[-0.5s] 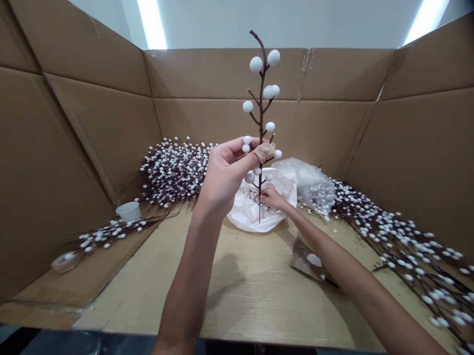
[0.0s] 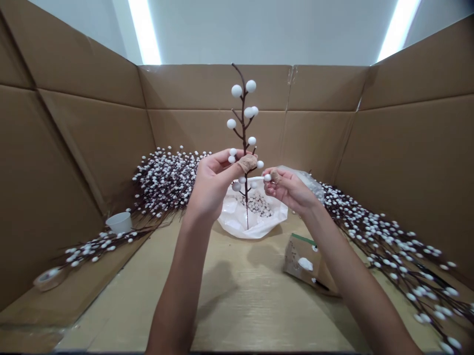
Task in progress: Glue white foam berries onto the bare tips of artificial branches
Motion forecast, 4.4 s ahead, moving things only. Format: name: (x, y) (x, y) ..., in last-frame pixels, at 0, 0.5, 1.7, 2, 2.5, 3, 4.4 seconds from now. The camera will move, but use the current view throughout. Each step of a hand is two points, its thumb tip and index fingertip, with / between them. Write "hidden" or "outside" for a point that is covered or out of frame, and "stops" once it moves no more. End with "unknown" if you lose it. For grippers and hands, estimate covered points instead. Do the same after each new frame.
brown branch with white berries: (245, 148) (251, 151) (271, 166) (270, 166) (276, 167) (279, 169) (273, 176)
white foam berry: (267, 178) (279, 166) (303, 167) (297, 161) (299, 163) (298, 168) (280, 179)
left hand: (254, 161)/(254, 160) (262, 163)/(258, 163) (281, 172)/(278, 173) (281, 172)/(278, 173) (288, 179)/(280, 180) (291, 184)/(281, 186) (289, 186)/(278, 190)
right hand: (270, 173)/(265, 175) (282, 167)/(275, 167) (305, 156)/(298, 162) (299, 158)/(295, 155) (300, 164)/(295, 158) (302, 166)/(298, 166) (283, 180)/(280, 173)

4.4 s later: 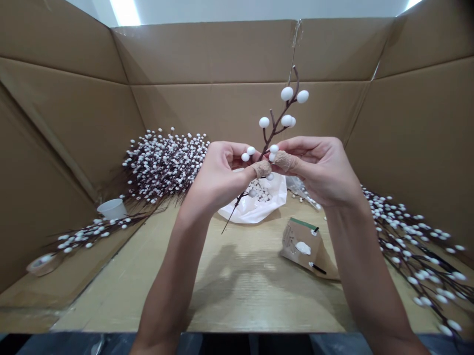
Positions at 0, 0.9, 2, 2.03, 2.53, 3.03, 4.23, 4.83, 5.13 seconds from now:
brown branch with white berries: (263, 154) (260, 152) (292, 151) (291, 151) (291, 150) (298, 144) (286, 148) stops
left hand: (283, 165)/(269, 171) (280, 163)/(272, 161) (283, 173)/(281, 159) (278, 172)/(278, 160) (256, 191)/(259, 193) (263, 187)/(266, 186) (253, 133)/(257, 134) (257, 131)/(260, 136) (259, 134)/(263, 137)
right hand: (275, 158)/(273, 151) (293, 142)/(277, 143) (294, 128)/(294, 132) (295, 128)/(294, 131) (290, 132)/(285, 135) (295, 130)/(289, 129) (280, 142)/(279, 146) (278, 143)/(278, 149) (279, 143)/(277, 149)

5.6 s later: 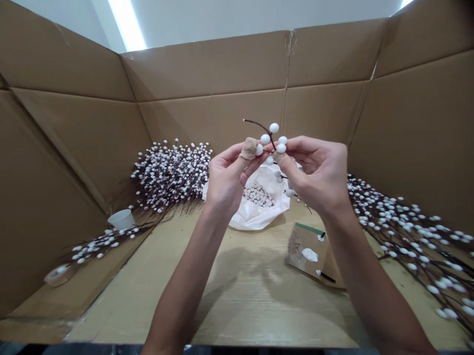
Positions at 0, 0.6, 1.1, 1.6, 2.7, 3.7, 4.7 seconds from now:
brown branch with white berries: (278, 160) (279, 160) (279, 162) (279, 163) (282, 164) (278, 162) (259, 168)
white foam berry: (259, 150) (262, 152) (264, 152) (265, 153) (262, 145) hidden (243, 151)
left hand: (255, 143)/(260, 146) (264, 144)/(262, 147) (267, 145)/(265, 147) (268, 145)/(266, 147) (263, 144)/(264, 144) (270, 148)/(267, 149) (240, 141)/(247, 137)
right hand: (272, 151)/(269, 155) (272, 150)/(267, 152) (274, 155)/(268, 157) (274, 156)/(269, 157) (270, 155)/(268, 149) (275, 155)/(272, 159) (254, 164)/(251, 162)

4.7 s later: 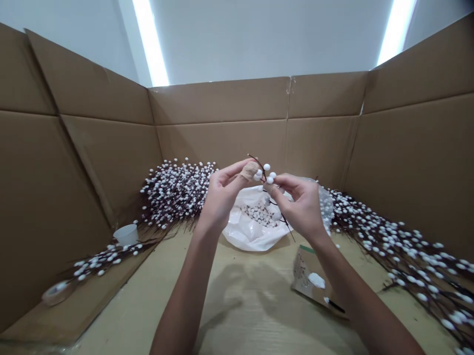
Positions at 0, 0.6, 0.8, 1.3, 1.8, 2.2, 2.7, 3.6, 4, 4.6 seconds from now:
brown branch with white berries: (270, 190) (250, 194) (231, 197) (226, 200) (224, 210) (232, 220) (238, 217) (248, 217) (245, 217) (245, 219)
white foam berry: hidden hidden hidden hidden hidden hidden (268, 176) (277, 183) (274, 184) (272, 185)
left hand: (257, 168)/(261, 164) (251, 167)/(250, 167) (241, 166)/(242, 166) (242, 173)/(245, 174) (248, 185)/(248, 185) (256, 196)/(258, 195) (263, 199)/(263, 199) (272, 199)/(270, 201) (269, 199)/(274, 200) (267, 195)/(274, 196)
right hand: (266, 186)/(263, 184) (252, 203)/(249, 182) (263, 210)/(257, 179) (262, 226)/(263, 222) (263, 222)/(261, 221) (253, 211)/(253, 199) (269, 179)/(266, 170) (282, 180)/(274, 181) (279, 184)/(276, 184) (276, 185)/(276, 185)

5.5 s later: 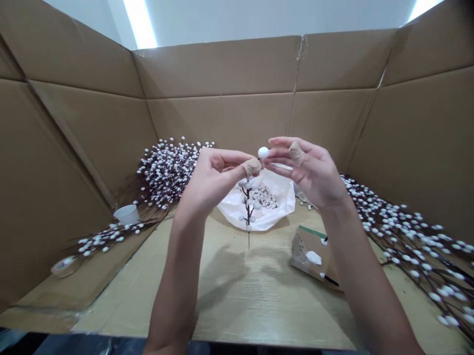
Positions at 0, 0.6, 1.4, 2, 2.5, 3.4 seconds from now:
brown branch with white berries: (248, 195) (208, 167) (196, 152) (165, 157) hidden hidden
white foam berry: (264, 153) (173, 116) (198, 125) hidden hidden hidden
left hand: (264, 166)/(265, 169) (180, 127)/(186, 132) outside/(8, 147) outside outside outside
right hand: (288, 150)/(270, 146) (243, 226)/(248, 232) (191, 171)/(191, 176) (148, 170)/(153, 172) unknown

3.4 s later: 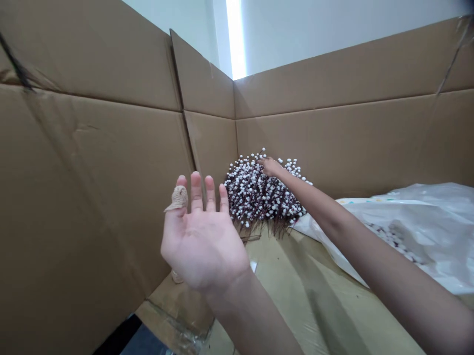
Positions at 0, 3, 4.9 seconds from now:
left hand: (173, 199)/(181, 184) (201, 181)/(213, 172) (311, 174)/(287, 168)
right hand: (258, 170)/(258, 164) (273, 140)/(270, 153) unknown

